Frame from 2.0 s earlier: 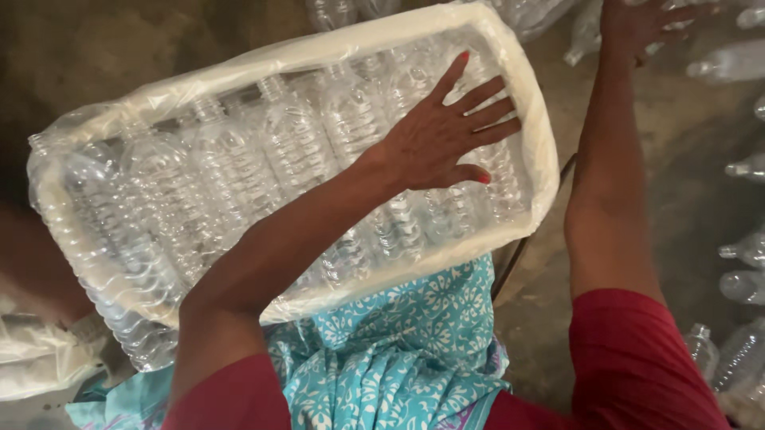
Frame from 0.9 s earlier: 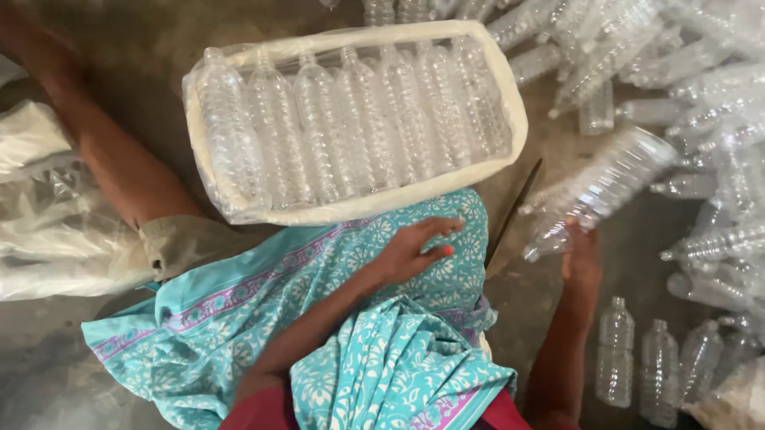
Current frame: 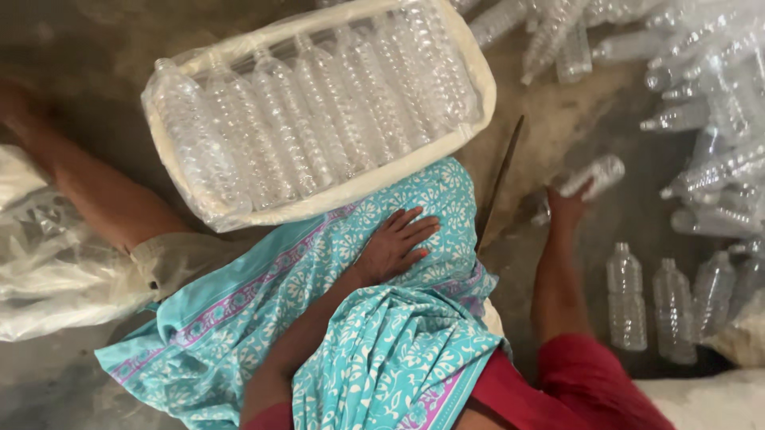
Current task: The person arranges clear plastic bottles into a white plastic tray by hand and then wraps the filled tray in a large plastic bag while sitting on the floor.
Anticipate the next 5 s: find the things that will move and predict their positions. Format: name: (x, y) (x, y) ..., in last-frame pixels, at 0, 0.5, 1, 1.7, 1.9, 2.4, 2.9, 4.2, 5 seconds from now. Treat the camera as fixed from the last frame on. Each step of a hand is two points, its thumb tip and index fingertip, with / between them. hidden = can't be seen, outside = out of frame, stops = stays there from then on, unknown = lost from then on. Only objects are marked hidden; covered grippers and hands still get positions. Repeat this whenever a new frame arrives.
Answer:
thin wooden stick: (502, 179) (502, 179) (502, 179) (502, 179) (502, 179) (502, 179) (502, 179) hidden (564, 231)
clear plastic bottle: (582, 188) (435, 69) hidden hidden hidden hidden hidden hidden hidden
clear plastic bottle: (626, 299) (626, 299) (626, 299) (476, 259) (510, 284) (472, 256) (258, 88) (262, 60) hidden
clear plastic bottle: (674, 311) (674, 311) (674, 311) (674, 311) (674, 311) (611, 289) (389, 120) hidden hidden
left hand: (427, 253)/(438, 225) (429, 254)/(440, 228) (426, 253)/(436, 229) (458, 270)/(478, 253) (437, 281)/(471, 257) (425, 291)/(429, 231) (287, 120)/(237, 93) (293, 71)/(232, 46) (363, 272)/(374, 254)
right hand: (549, 172)/(597, 163) (404, 127)/(421, 70) (498, 175)/(535, 153) (542, 259)/(578, 246) (606, 260)/(650, 259) (590, 262)/(623, 256) (428, 109)/(382, 86) (443, 83)/(439, 72) (566, 219)/(560, 225)

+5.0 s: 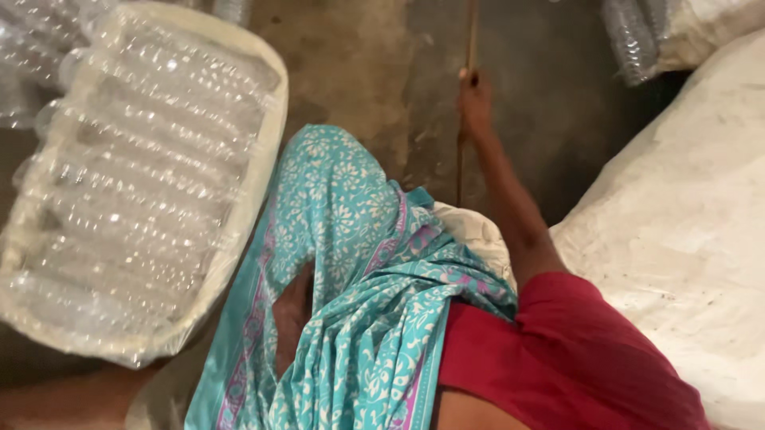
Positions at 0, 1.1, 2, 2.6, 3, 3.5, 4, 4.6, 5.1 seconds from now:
thin wooden stick: (469, 84) outside outside (698, 37) (636, 1) (708, 58) outside (673, 130) (482, 49)
clear plastic bottle: hidden hidden hidden hidden hidden (410, 156) (410, 156) (410, 156) (365, 167)
left hand: (309, 284)/(304, 263) (302, 281)/(298, 259) (304, 279)/(297, 259) (297, 275)/(289, 259) (297, 265)/(290, 256) (307, 267)/(299, 253) (311, 273)/(303, 257) (302, 275)/(293, 262) (306, 271)/(298, 257)
right hand: (463, 70)/(466, 78) outside outside (699, 47)/(707, 55) (610, 39)/(615, 24) (721, 71)/(717, 42) outside (662, 116)/(671, 114) (418, 152)/(418, 129)

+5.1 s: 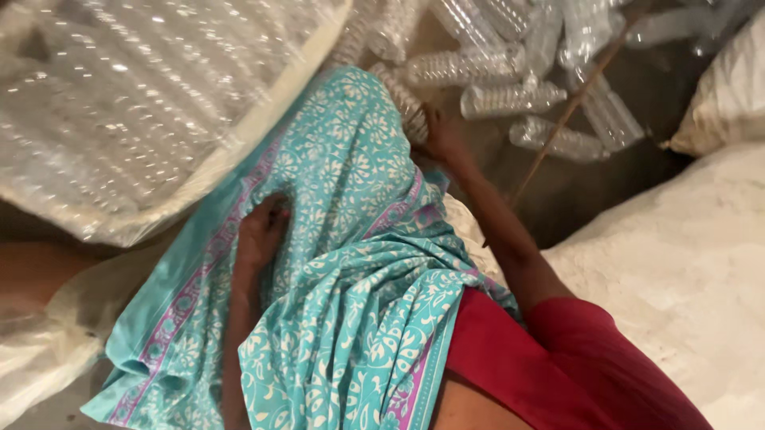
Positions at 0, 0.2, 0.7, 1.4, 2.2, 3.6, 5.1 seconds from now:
plastic bag packed with bottles: (149, 96) (149, 96) (149, 96) (149, 96) (149, 96) (149, 96) (142, 38)
clear plastic bottle: (404, 105) (388, 96) outside outside hidden hidden hidden
clear plastic bottle: hidden hidden hidden hidden (371, 5) outside outside
left hand: (286, 213)/(282, 196) (296, 210)/(289, 190) (241, 220)/(179, 167) (14, 92)/outside outside outside outside
right hand: (427, 137)/(434, 116) (406, 133)/(420, 103) (360, 28)/outside (319, 16)/outside (352, 56)/(348, 4) outside outside

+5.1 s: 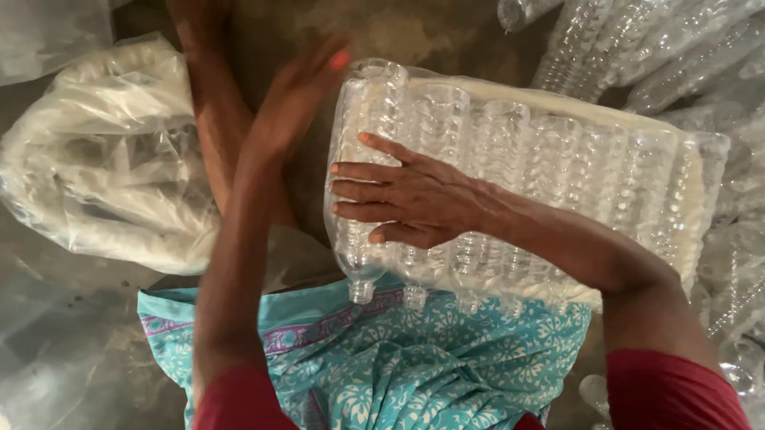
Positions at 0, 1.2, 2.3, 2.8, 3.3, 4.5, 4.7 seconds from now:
clear plastic bottle: (371, 179) (377, 169) (375, 172) (370, 191) (371, 206) (370, 202) (371, 199)
left hand: (340, 68)/(340, 45) (409, 57)/(401, 47) (397, 78)/(387, 56) (353, 130)/(352, 95) (349, 224)/(341, 195) (354, 279)/(336, 251) (346, 283)/(334, 253)
right hand: (371, 241)/(343, 212) (376, 225)/(348, 203) (371, 215)/(344, 195) (374, 217)/(347, 198) (366, 220)/(349, 205) (361, 209)/(342, 196) (363, 211)/(343, 197)

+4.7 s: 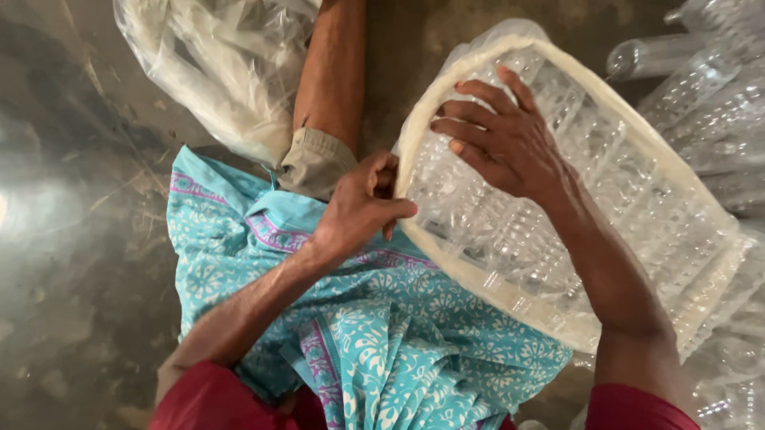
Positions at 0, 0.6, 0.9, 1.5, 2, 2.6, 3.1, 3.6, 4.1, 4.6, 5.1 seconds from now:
plastic bag packed with bottles: (568, 197) (572, 204) (554, 203) (574, 144) stops
clear plastic bottle: hidden hidden hidden (684, 342) (667, 313) (477, 175) (509, 75) (510, 75) (528, 48) stops
clear plastic bottle: hidden hidden hidden hidden hidden (652, 328) (650, 334) (558, 106) (554, 93) stops
clear plastic bottle: hidden hidden hidden hidden hidden hidden hidden (689, 334) (644, 306) (619, 403) (533, 376)
left hand: (414, 205)/(410, 175) (337, 278)/(339, 258) (351, 276)/(352, 256) (427, 305)/(432, 286) (455, 337)/(460, 319) (464, 261)/(456, 185) (534, 100)/(500, 18) (532, 96)/(490, 34) (321, 104)/(312, 76) (483, 321)/(513, 331) (481, 376)/(522, 339)
right hand: (453, 146)/(439, 126) (467, 151)/(455, 130) (519, 119)/(503, 93) (668, 368)/(674, 365) (668, 328)/(678, 340) (631, 309)/(636, 310) (634, 315)/(674, 337) (560, 112)/(595, 108) (656, 321)/(676, 328) (576, 420)/outside (587, 429)/outside

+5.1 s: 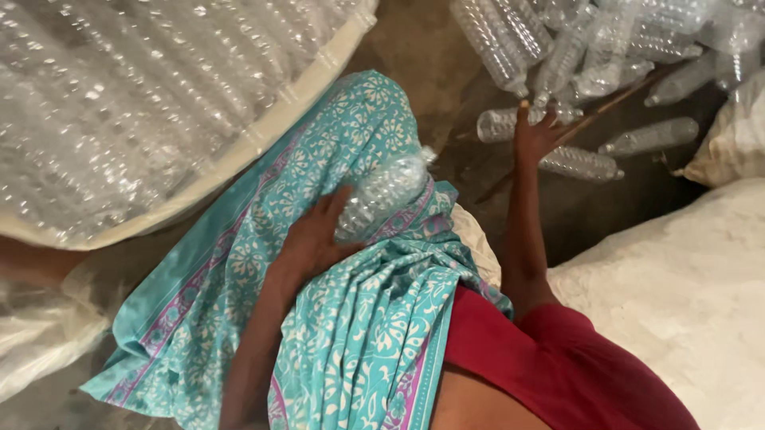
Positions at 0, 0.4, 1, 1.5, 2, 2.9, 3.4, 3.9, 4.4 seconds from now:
clear plastic bottle: (385, 193) (379, 210) (30, 331) (111, 101) (145, 41) hidden hidden hidden hidden
clear plastic bottle: (526, 122) (508, 159) outside (22, 78) stops
clear plastic bottle: hidden hidden (163, 152) (163, 152) (163, 152) (371, 208) (224, 18) outside outside
left hand: (367, 247)/(352, 184) (361, 261)/(338, 200) (59, 421)/(53, 293) (133, 217)/(53, 141) (259, 247)/(250, 207) (368, 170)/(386, 135) (332, 200)/(316, 169) (378, 171)/(370, 136) (368, 160)/(363, 132)
right hand: (517, 100)/(544, 98) (485, 144)/(514, 121) (46, 116)/outside (164, 227)/(175, 95) (194, 71)/(200, 12) (452, 159)/(485, 110) (229, 27)/outside outside outside

